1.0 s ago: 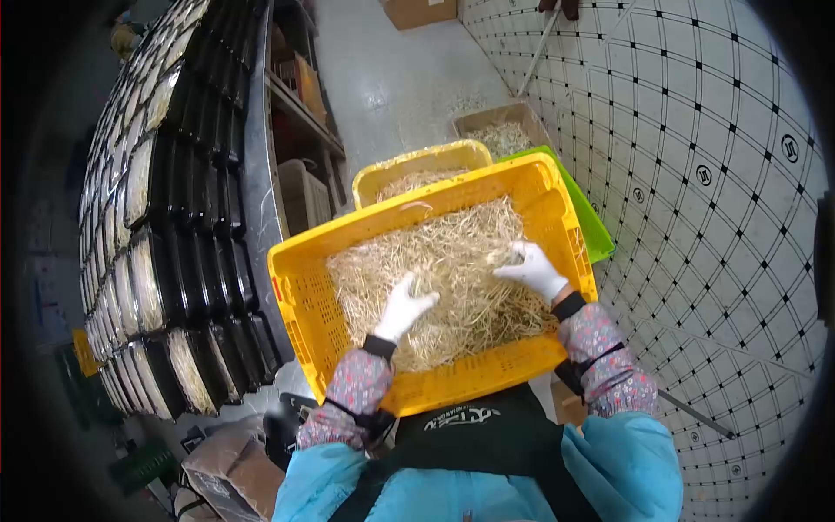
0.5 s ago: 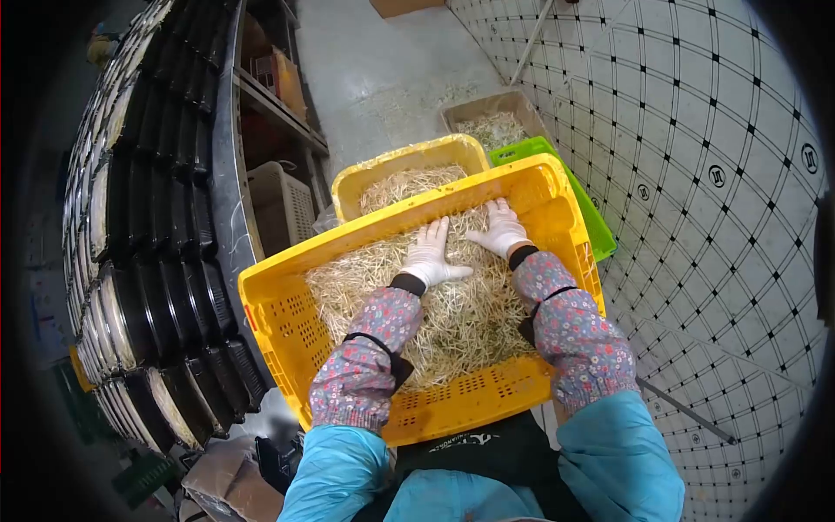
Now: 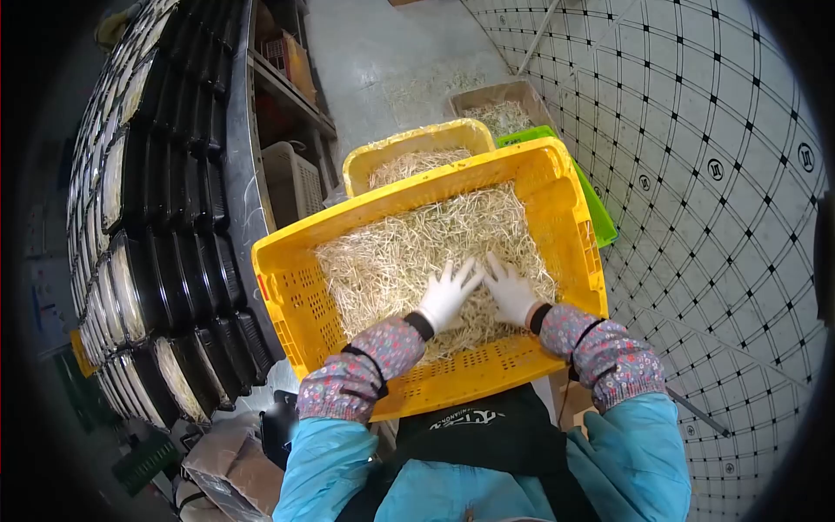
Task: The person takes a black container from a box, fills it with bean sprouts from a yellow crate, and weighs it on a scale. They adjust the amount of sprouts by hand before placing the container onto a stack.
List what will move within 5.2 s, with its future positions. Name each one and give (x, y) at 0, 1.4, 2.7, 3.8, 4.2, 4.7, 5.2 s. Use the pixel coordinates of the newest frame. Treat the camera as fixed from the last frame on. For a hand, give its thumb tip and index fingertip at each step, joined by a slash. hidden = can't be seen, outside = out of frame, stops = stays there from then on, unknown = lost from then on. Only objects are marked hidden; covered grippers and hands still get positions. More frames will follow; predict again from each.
handful of bean sprouts: (478, 300) (421, 317) (426, 290) (411, 301) (429, 298) (422, 293) (412, 310)
left hand: (460, 312)/(480, 273) (401, 316)/(399, 302) (381, 286)/(372, 275) (416, 324)/(389, 284) (417, 328)/(396, 293) (406, 336)/(404, 298) (274, 423)/(258, 417)
right hand: (500, 316)/(486, 272) (421, 312)/(411, 274) (457, 257)/(463, 238) (424, 320)/(417, 274) (460, 302)/(444, 274) (433, 274)/(428, 243) (415, 337)/(394, 271)

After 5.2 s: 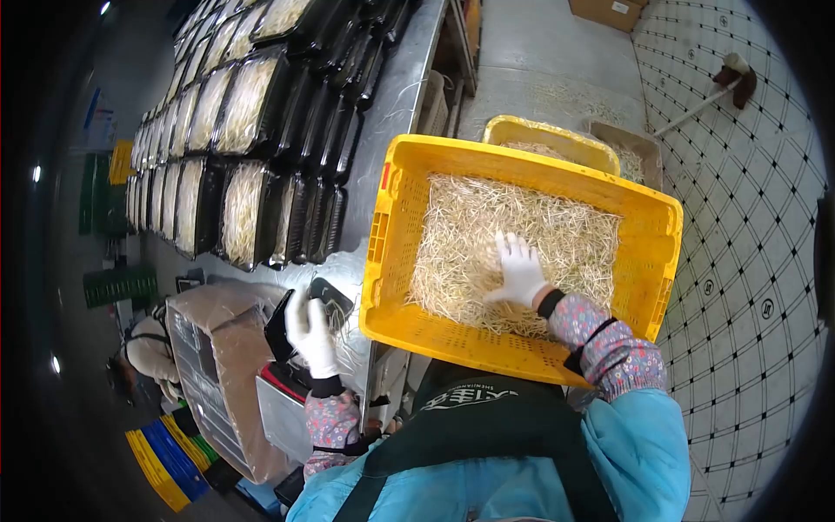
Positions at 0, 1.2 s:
black plastic container: (331, 304) (283, 331)
handful of bean sprouts: (502, 271) (321, 331)
left hand: (319, 304)/(305, 290) (259, 393)/(230, 392)
right hand: (490, 296)/(506, 230) (343, 343)/(305, 313)

